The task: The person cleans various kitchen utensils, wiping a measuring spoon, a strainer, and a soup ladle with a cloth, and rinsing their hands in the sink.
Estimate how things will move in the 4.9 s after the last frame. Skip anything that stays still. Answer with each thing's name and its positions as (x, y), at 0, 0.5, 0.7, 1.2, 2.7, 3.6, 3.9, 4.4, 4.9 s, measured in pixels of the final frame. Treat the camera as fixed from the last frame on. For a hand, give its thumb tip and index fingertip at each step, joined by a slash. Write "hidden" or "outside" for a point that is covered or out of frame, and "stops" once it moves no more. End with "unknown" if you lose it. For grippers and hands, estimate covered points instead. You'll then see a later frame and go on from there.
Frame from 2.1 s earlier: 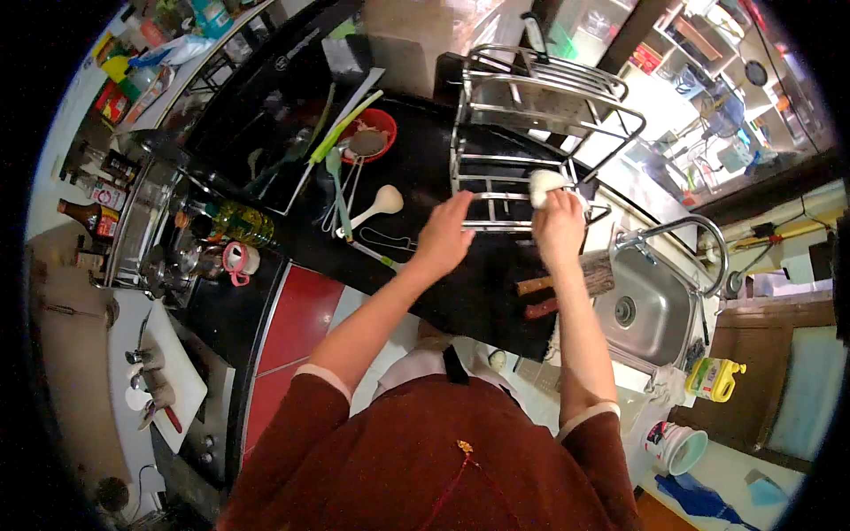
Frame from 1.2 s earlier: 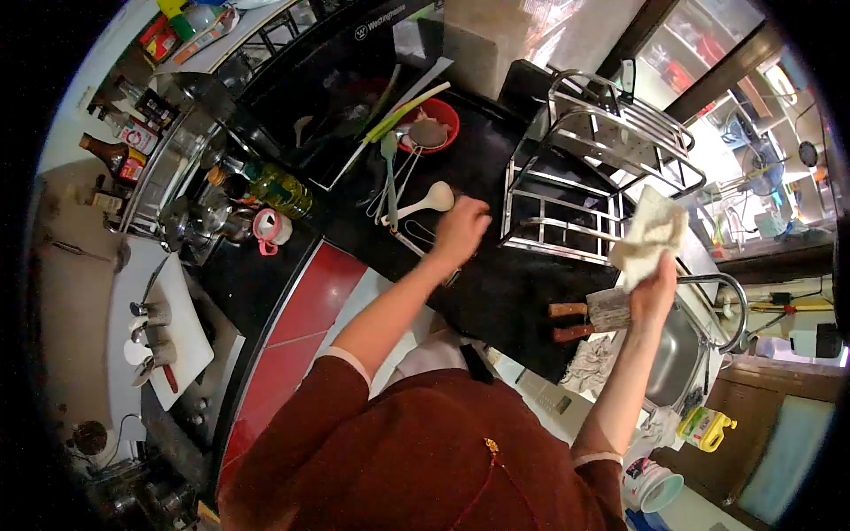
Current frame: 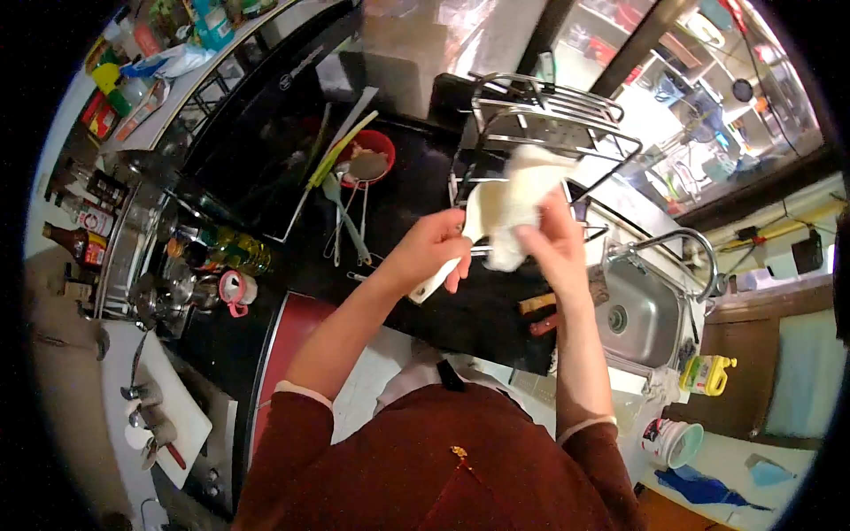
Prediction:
white cloth: (526, 199) (606, 255) (632, 286) (635, 355) (221, 502) outside outside outside (236, 498)
white plastic soup ladle: (467, 232) (529, 322) (547, 350) (541, 401) hidden outside outside (204, 526) (191, 492)
left hand: (469, 246)/(479, 240) (594, 302)/(596, 305) (614, 320)/(619, 314) (619, 387)/(620, 382) outside outside outside outside outside
right hand: (517, 232)/(525, 194) (621, 254)/(632, 228) (636, 293)/(645, 260) (659, 338)/(663, 323) (219, 506)/(208, 500) outside outside outside/(258, 529) (223, 498)/(206, 492)

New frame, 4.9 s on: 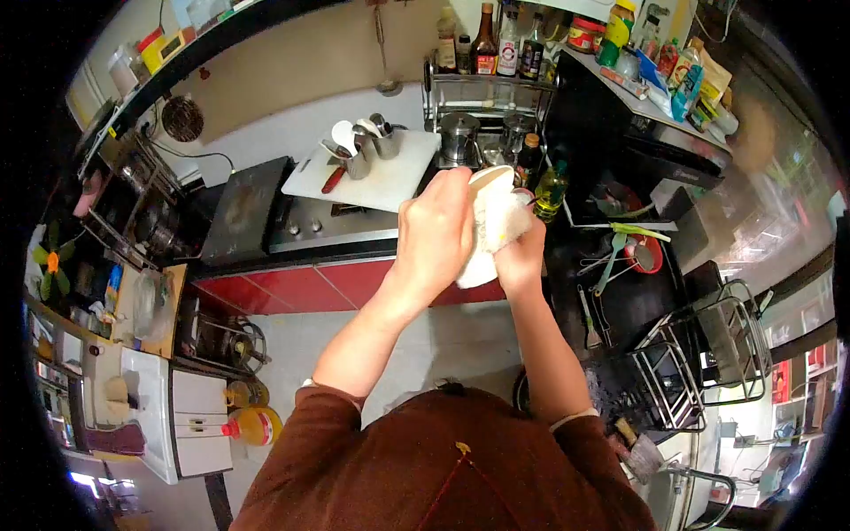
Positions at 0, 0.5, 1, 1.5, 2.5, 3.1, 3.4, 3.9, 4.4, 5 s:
white cloth: (494, 231) (458, 288) (519, 181) (465, 178) (534, 221) (630, 259) (611, 275) (611, 257) (573, 204) (538, 191)
white plastic soup ladle: (489, 183) (426, 169) (421, 200) (447, 237) (498, 281) (569, 264) (579, 282) (567, 258) (539, 207) (514, 203)
left hand: (466, 192)/(470, 176) (403, 140)/(411, 141) (449, 174)/(465, 180) (480, 207)/(486, 212) (523, 253)/(531, 253) (562, 285)/(568, 288) (579, 302)/(579, 296) (564, 276)/(559, 286) (532, 232)/(535, 231) (528, 218)/(523, 204)
right hand: (489, 218)/(485, 200) (474, 283)/(457, 264) (524, 196)/(530, 157) (480, 194)/(472, 169) (532, 232)/(539, 198) (677, 248)/(626, 214) (609, 275)/(608, 249) (621, 269)/(601, 242) (591, 171)/(564, 164) (534, 200)/(535, 173)

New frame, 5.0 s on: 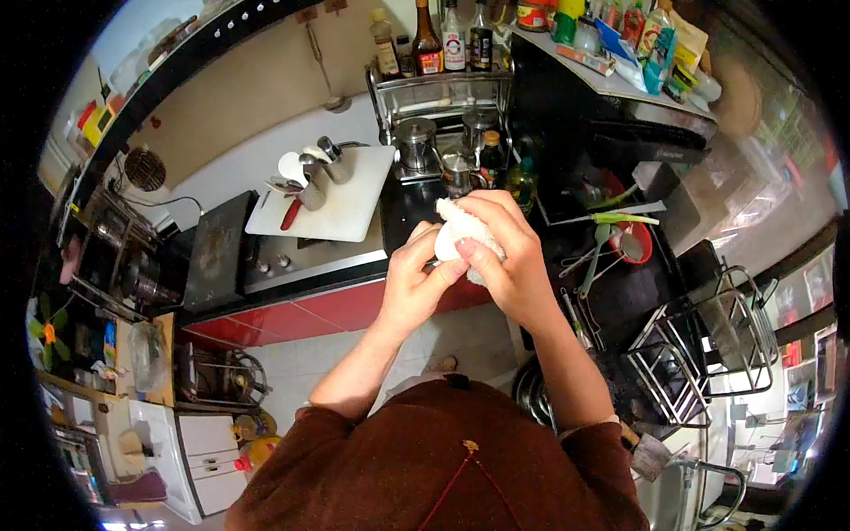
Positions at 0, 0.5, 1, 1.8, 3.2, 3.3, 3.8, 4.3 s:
white cloth: (470, 231) (476, 230) (472, 216) (485, 206) (531, 300) (532, 294) (561, 288) (579, 285)
white plastic soup ladle: (448, 244) (459, 237) (460, 228) (446, 250) (348, 176) (355, 178) (358, 183) (410, 177)
left hand: (466, 261)/(460, 243) (471, 255)/(471, 237) (470, 255)/(468, 235) (442, 221)/(463, 203) (348, 174)/(344, 169) (348, 178)/(346, 174) (345, 179)/(340, 178) (531, 292)/(541, 273)
right hand: (466, 244)/(464, 208) (475, 229)/(464, 205) (470, 208)/(465, 190) (493, 178)/(477, 175) (530, 280)/(529, 278) (543, 275)/(534, 271) (615, 292)/(581, 258) (615, 289)/(596, 258)

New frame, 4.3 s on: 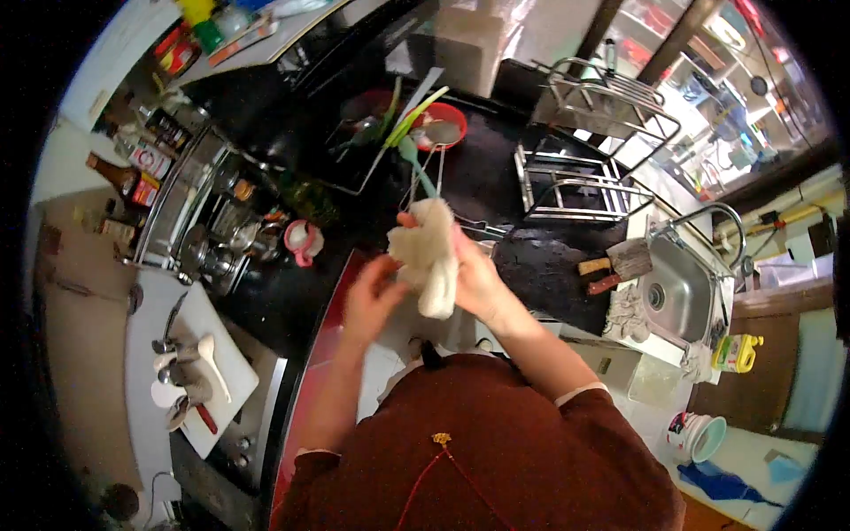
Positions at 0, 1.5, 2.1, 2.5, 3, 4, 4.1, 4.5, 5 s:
white cloth: (428, 255) (691, 304) (700, 288) (700, 294) (708, 295) (698, 299) (700, 303) hidden hidden
chrome faucet handle: (669, 235) (669, 235) (683, 238) (700, 241) (700, 241) (700, 241) (690, 238) (671, 237) (671, 237)
left hand: (399, 286)/(390, 259) (681, 255)/(685, 244) (686, 257)/(684, 250) (709, 274)/(710, 271) (703, 304)/(707, 293) (697, 271)/(691, 266) (687, 261)/(682, 256) (717, 313)/(725, 301) (727, 303)/(731, 291)
right hand: (462, 224)/(417, 211) (708, 310)/(700, 296) (714, 293)/(707, 282) (707, 300)/(699, 292) (706, 298)/(698, 288) (706, 302)/(704, 291) (709, 302)/(707, 292) (714, 302)/(706, 292) (725, 297)/(716, 289)

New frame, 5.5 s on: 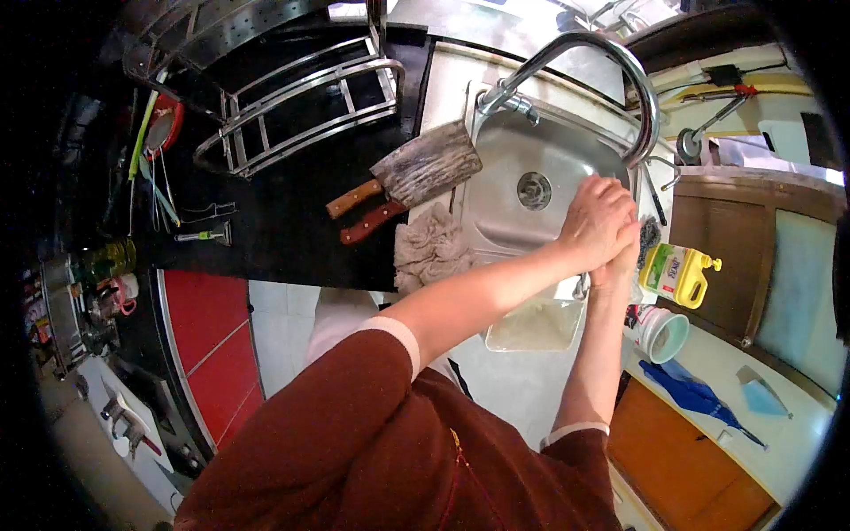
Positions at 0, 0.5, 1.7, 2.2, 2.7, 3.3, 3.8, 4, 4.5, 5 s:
white cloth: hidden hidden (515, 220) (263, 232) (248, 312) (244, 345) (241, 350) (240, 344) (235, 318) (217, 332)
metal mesh strainer: (159, 133) (159, 133) (159, 133) (159, 133) (159, 133) (159, 133) (159, 134) (165, 131) (154, 140) (214, 261)
left hand: (633, 222)/(632, 208) (638, 276)/(639, 263) (529, 183)/(513, 150) (229, 224)/(232, 217) (199, 339)/(197, 329) (178, 206)/(175, 212) (157, 202)/(147, 201) (156, 200)/(153, 198) (129, 243)/(137, 236) (160, 329)/(168, 323)
right hand: (640, 216)/(619, 196) (642, 228)/(631, 234) (539, 199)/(528, 176) (307, 217)/(323, 202) (277, 279)/(278, 260) (235, 325)/(225, 308) (228, 327)/(224, 314) (228, 323)/(222, 309) (212, 292)/(234, 277) (186, 293)/(190, 263)

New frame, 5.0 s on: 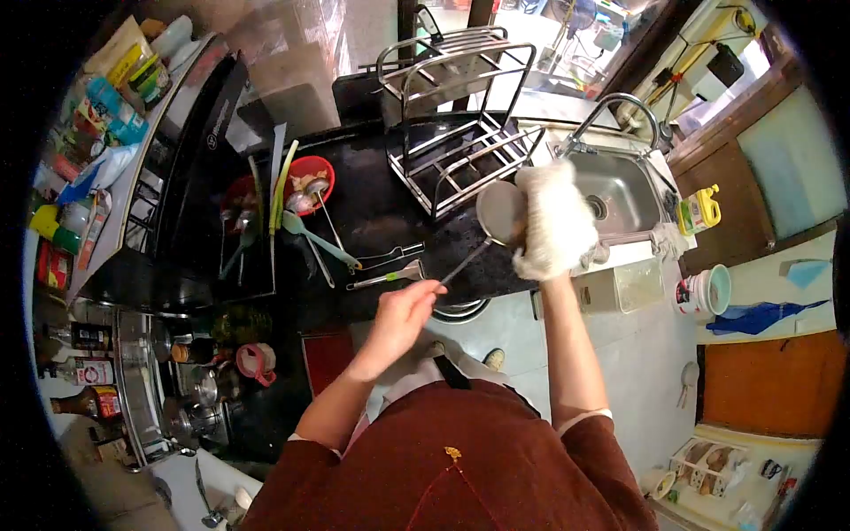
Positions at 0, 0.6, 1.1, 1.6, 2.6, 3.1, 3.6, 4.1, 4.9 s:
white cloth: (552, 220) (607, 243) (628, 256) (593, 237) (597, 236) (647, 238) (611, 238) (614, 266) (607, 298)
metal mesh strainer: (499, 216) (548, 206) (588, 214) (549, 237) (589, 203) (591, 184) (600, 170) (595, 152) (594, 150)
left hand: (430, 298)/(440, 290) (467, 299)/(474, 283) (525, 306)/(536, 307) (573, 277)/(554, 210) (587, 253)/(600, 199) (609, 221)/(607, 187) (608, 182)/(609, 174) (614, 165)/(619, 153) (631, 173)/(634, 156)
right hand: (519, 209)/(530, 184) (589, 197)/(592, 164) (647, 244)/(629, 217) (589, 257)/(585, 240) (609, 248)/(608, 236) (659, 233)/(660, 221) (608, 230)/(607, 211) (640, 246)/(621, 232) (612, 283)/(603, 271)

